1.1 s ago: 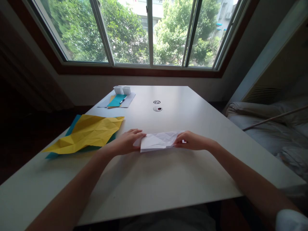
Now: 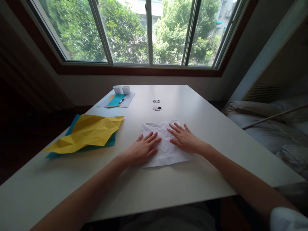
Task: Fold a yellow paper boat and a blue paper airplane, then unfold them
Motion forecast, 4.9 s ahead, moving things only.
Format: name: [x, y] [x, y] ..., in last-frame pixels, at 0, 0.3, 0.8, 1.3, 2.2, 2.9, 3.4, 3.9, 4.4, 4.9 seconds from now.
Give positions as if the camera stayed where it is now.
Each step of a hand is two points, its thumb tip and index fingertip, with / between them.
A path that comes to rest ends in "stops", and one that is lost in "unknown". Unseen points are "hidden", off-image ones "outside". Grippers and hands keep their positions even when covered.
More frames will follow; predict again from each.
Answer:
white creased paper sheet: [164, 142] [163, 143] [170, 137] [163, 140] [164, 136] [165, 146] stops
left hand: [157, 149]/[162, 139] [157, 150]/[157, 135] [146, 137]/[144, 134] [149, 134]/[144, 130] [144, 135]/[145, 134] [151, 144]/[157, 139] [163, 153]/[163, 138] [152, 155]/[152, 136] [165, 157]/[163, 136] [157, 162]/[156, 135]
right hand: [170, 141]/[167, 130] [169, 147]/[165, 134] [179, 142]/[175, 131] [176, 139]/[173, 127] [182, 133]/[181, 132] [178, 135]/[173, 135] [166, 151]/[162, 137] [178, 146]/[176, 130] [168, 157]/[163, 137] [171, 162]/[165, 139]

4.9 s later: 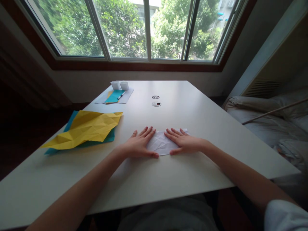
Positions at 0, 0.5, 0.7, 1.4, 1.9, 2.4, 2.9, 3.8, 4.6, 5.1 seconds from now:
white creased paper sheet: [163, 142] [167, 142] [167, 143] [165, 138] [165, 137] [165, 134] [164, 137] [162, 136] [163, 132] [163, 132]
left hand: [157, 156]/[155, 130] [145, 160]/[147, 130] [142, 160]/[145, 129] [144, 149]/[148, 135] [134, 115]/[134, 110] [151, 140]/[158, 139] [150, 144]/[155, 138] [139, 131]/[140, 130] [157, 147]/[162, 137] [157, 147]/[161, 137]
right hand: [170, 155]/[164, 133] [191, 153]/[180, 129] [194, 156]/[181, 129] [190, 146]/[179, 138] [187, 117]/[184, 115] [185, 127]/[181, 119] [183, 137]/[177, 128] [183, 132]/[180, 124] [163, 120]/[163, 114] [175, 126]/[172, 121]

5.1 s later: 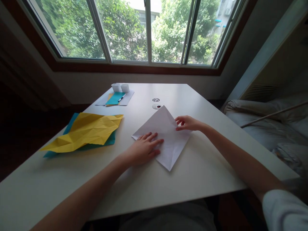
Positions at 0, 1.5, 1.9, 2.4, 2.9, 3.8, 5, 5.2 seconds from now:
white creased paper sheet: [165, 135] [165, 136] [167, 137] [168, 140] [169, 141] stops
left hand: [159, 151]/[163, 141] [142, 133]/[140, 134] [136, 136]/[141, 134] [138, 135]/[144, 136] [140, 135]/[144, 138] [169, 151]/[165, 138] [166, 157]/[152, 135] [159, 157]/[145, 136]
right hand: [177, 130]/[174, 124] [182, 133]/[183, 132] [190, 129]/[188, 129] [191, 128]/[188, 128] [193, 130]/[187, 131] [173, 150]/[167, 137] [184, 157]/[180, 128] [188, 154]/[184, 127]

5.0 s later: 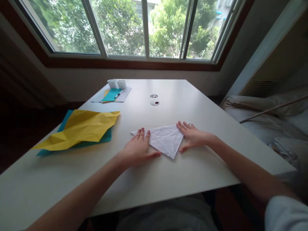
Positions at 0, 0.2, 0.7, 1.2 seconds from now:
left hand: [162, 153]/[148, 131] [154, 153]/[140, 132] [144, 141]/[143, 131] [142, 141]/[144, 129]
right hand: [180, 153]/[177, 124] [185, 150]/[181, 123] [184, 136]/[180, 125] [186, 130]/[182, 129]

